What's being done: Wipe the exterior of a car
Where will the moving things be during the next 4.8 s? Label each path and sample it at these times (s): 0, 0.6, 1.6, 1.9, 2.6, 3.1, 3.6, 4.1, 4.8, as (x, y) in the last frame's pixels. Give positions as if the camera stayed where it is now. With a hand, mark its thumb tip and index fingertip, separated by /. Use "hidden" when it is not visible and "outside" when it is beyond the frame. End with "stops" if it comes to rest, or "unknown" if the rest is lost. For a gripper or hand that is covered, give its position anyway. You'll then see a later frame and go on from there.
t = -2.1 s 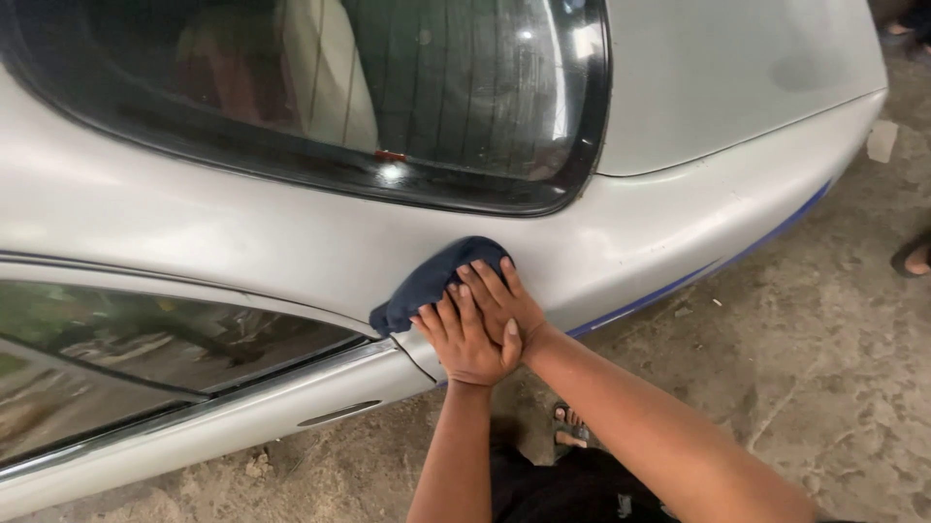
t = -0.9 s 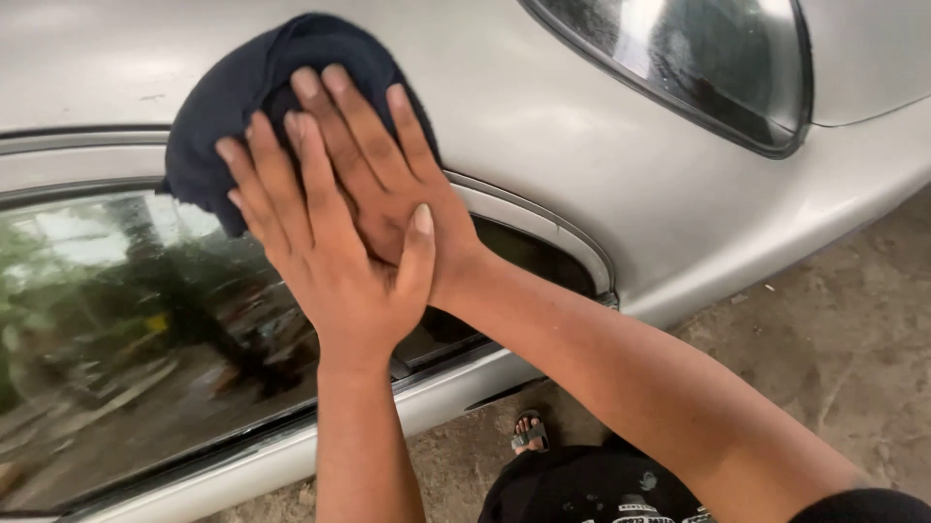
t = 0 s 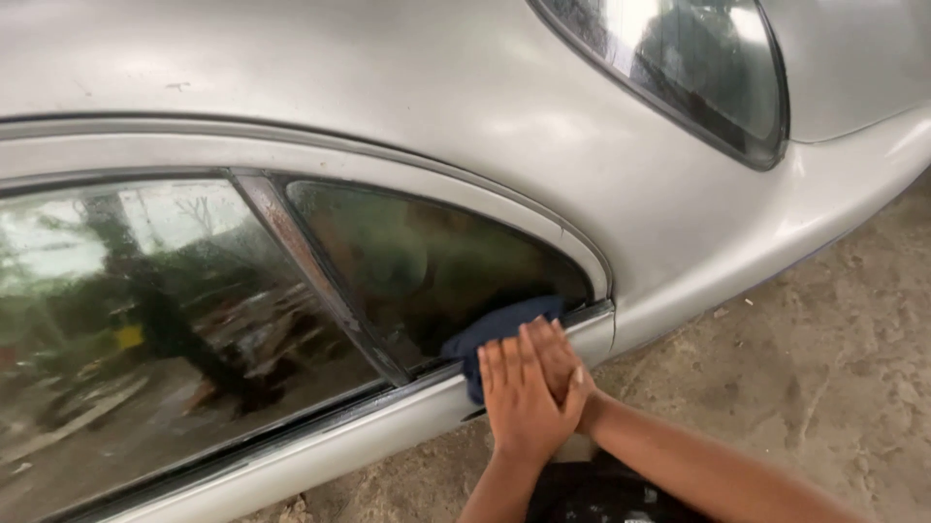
dark blue cloth: (503, 337) (333, 184) (645, 223) (734, 219) (858, 133) (847, 167) (783, 176) (846, 139) (814, 142)
left hand: (576, 375)/(520, 333) (460, 234)/(358, 171) (712, 284)/(710, 218) (740, 138)/(728, 131) (782, 151)/(756, 130) (766, 159)/(751, 136) (770, 160)/(759, 134) stops
right hand: (511, 383)/(502, 348) (370, 229)/(356, 172) (623, 263)/(666, 219) (723, 209)/(770, 191) (820, 136)/(860, 115) (818, 188)/(858, 150) (746, 222)/(771, 170) (787, 149)/(827, 112) (785, 196)/(803, 146)

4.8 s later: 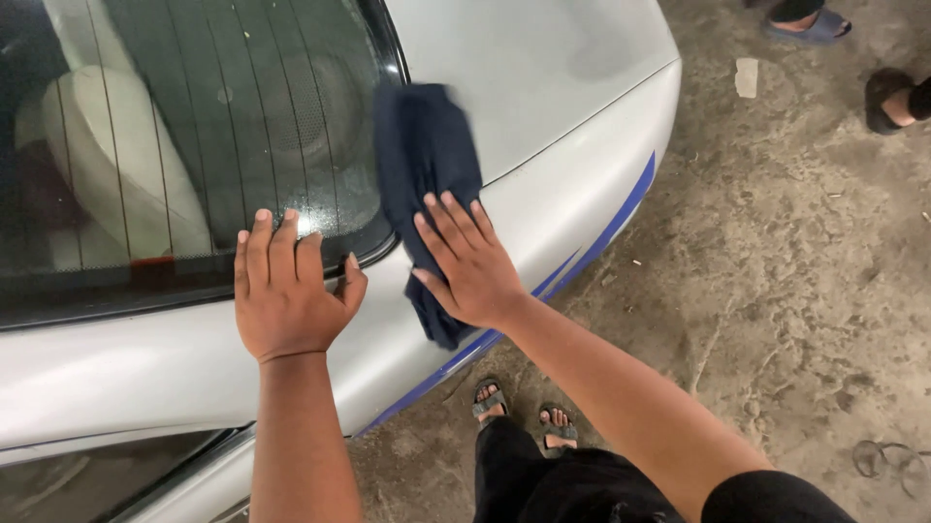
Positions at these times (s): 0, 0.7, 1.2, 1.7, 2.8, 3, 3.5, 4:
dark blue cloth: (432, 203) (416, 207) (445, 180) (499, 186) (533, 163) (535, 147) (522, 140) (476, 143)
left hand: (347, 258)/(313, 238) (338, 256)/(307, 241) (338, 252)/(306, 238) (340, 253)/(309, 240) (346, 263)/(315, 245) (345, 263)/(315, 246) (344, 262)/(315, 247) (329, 225)/(312, 234)
right hand: (413, 272)/(413, 215) (388, 273)/(385, 214) (409, 210)/(426, 158) (486, 155)/(523, 117) (518, 168)/(545, 116) (497, 159)/(538, 113) (495, 146)/(514, 91) (457, 198)/(442, 138)

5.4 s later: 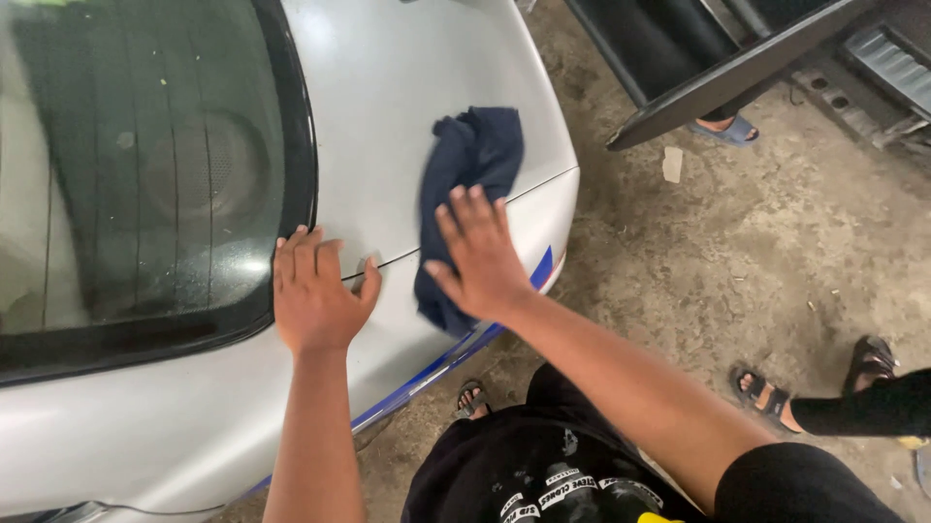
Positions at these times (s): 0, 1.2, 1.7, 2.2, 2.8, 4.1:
dark blue cloth: (465, 211) (440, 227) (510, 193) (402, 242) (400, 242) (448, 186)
left hand: (368, 258)/(335, 246) (366, 260)/(340, 249) (369, 260)/(341, 253) (375, 266)/(353, 243) (468, 306)/(429, 249) (530, 223)/(474, 199)
right hand: (427, 263)/(438, 206) (404, 292)/(403, 232) (480, 199)/(512, 158) (363, 318)/(357, 261) (403, 341)/(379, 297) (496, 247)/(457, 211)

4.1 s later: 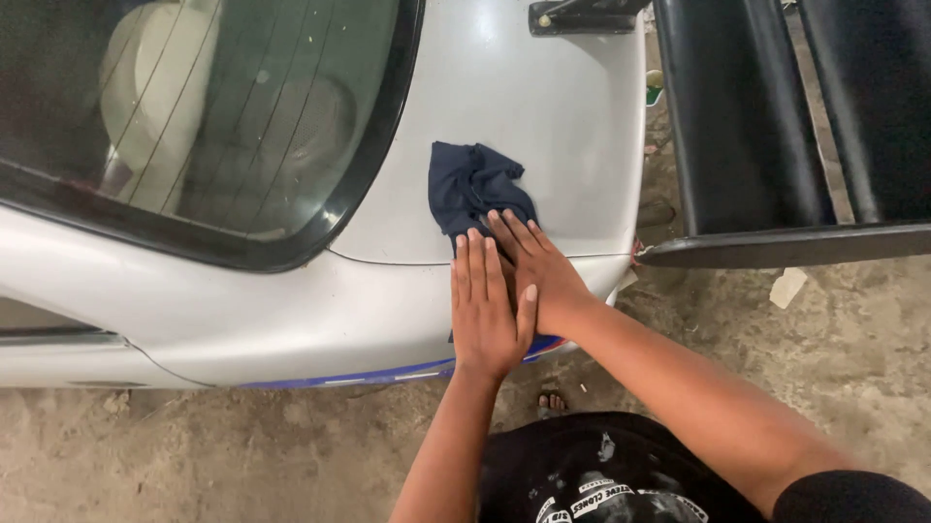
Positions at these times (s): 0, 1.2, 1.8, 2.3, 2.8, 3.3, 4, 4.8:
dark blue cloth: (477, 218) (520, 247) (472, 256) (464, 252) (379, 246) (349, 266) (458, 193) (517, 98)
left hand: (533, 286)/(491, 241) (559, 281)/(553, 243) (520, 288)/(497, 250) (521, 276)/(488, 239) (399, 245)/(367, 219) (388, 245)/(327, 246) (506, 174)/(481, 134) (570, 75)/(550, 39)
right hand: (500, 291)/(479, 243) (752, 185)/(801, 201) (752, 184)/(812, 211) (745, 187)/(799, 209) (754, 193)/(804, 213) (739, 202)/(795, 203) (730, 203)/(787, 189) (745, 168)/(800, 183)

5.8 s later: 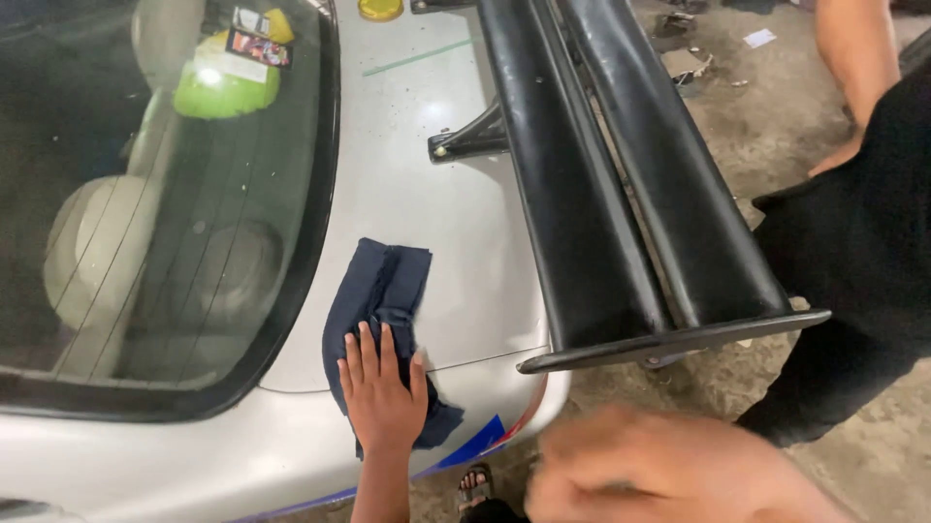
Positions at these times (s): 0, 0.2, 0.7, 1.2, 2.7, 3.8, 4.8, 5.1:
dark blue cloth: (383, 341) (398, 331) (392, 350) (265, 383) outside (250, 341) (319, 272) (355, 222)
left hand: (419, 356)/(385, 324) (445, 370)/(419, 328) (405, 402)/(378, 367) (282, 445)/(260, 409) outside (283, 352)/(267, 300) (340, 271)/(328, 228) (375, 226)/(363, 188)
right hand: (558, 474)/(591, 487) (419, 416)/(408, 388) (351, 359)/(367, 305) (213, 430)/(227, 357) outside (249, 317)/(284, 276) (320, 237)/(347, 209) (350, 192)/(378, 171)

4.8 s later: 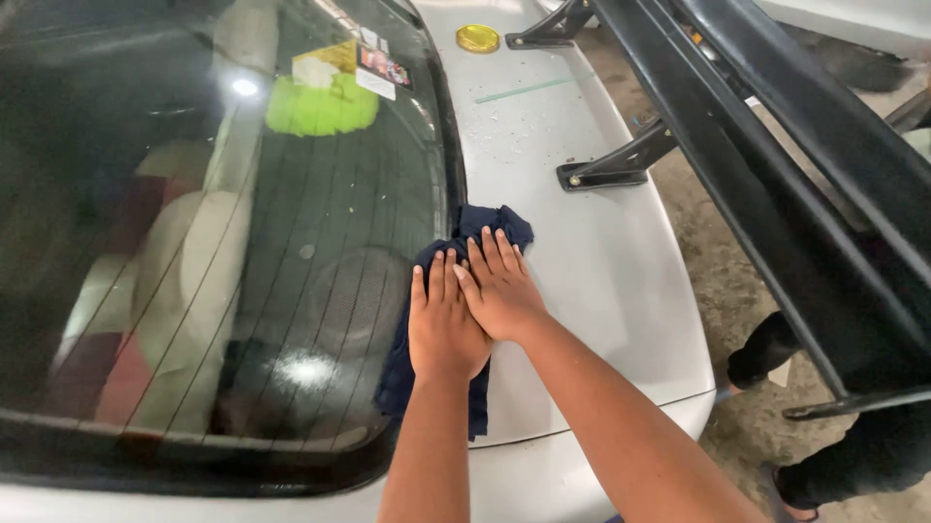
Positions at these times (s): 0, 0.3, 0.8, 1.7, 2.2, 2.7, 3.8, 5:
dark blue cloth: (451, 312) (482, 259) (486, 247) (594, 399) (581, 353) (593, 334) (591, 373) (596, 331)
left hand: (485, 312)/(465, 264) (510, 263)/(489, 222) (505, 247)/(491, 208) (607, 428)/(596, 400) (441, 399)/(388, 379) (436, 398)/(381, 376) (432, 399)/(383, 377) (437, 397)/(389, 375)
right hand: (456, 273)/(470, 245) (483, 226)/(498, 206) (488, 208)/(502, 192) (584, 396)/(611, 334) (568, 321)/(590, 279) (585, 297)/(594, 266) (573, 410)/(576, 324) (587, 348)/(583, 294)

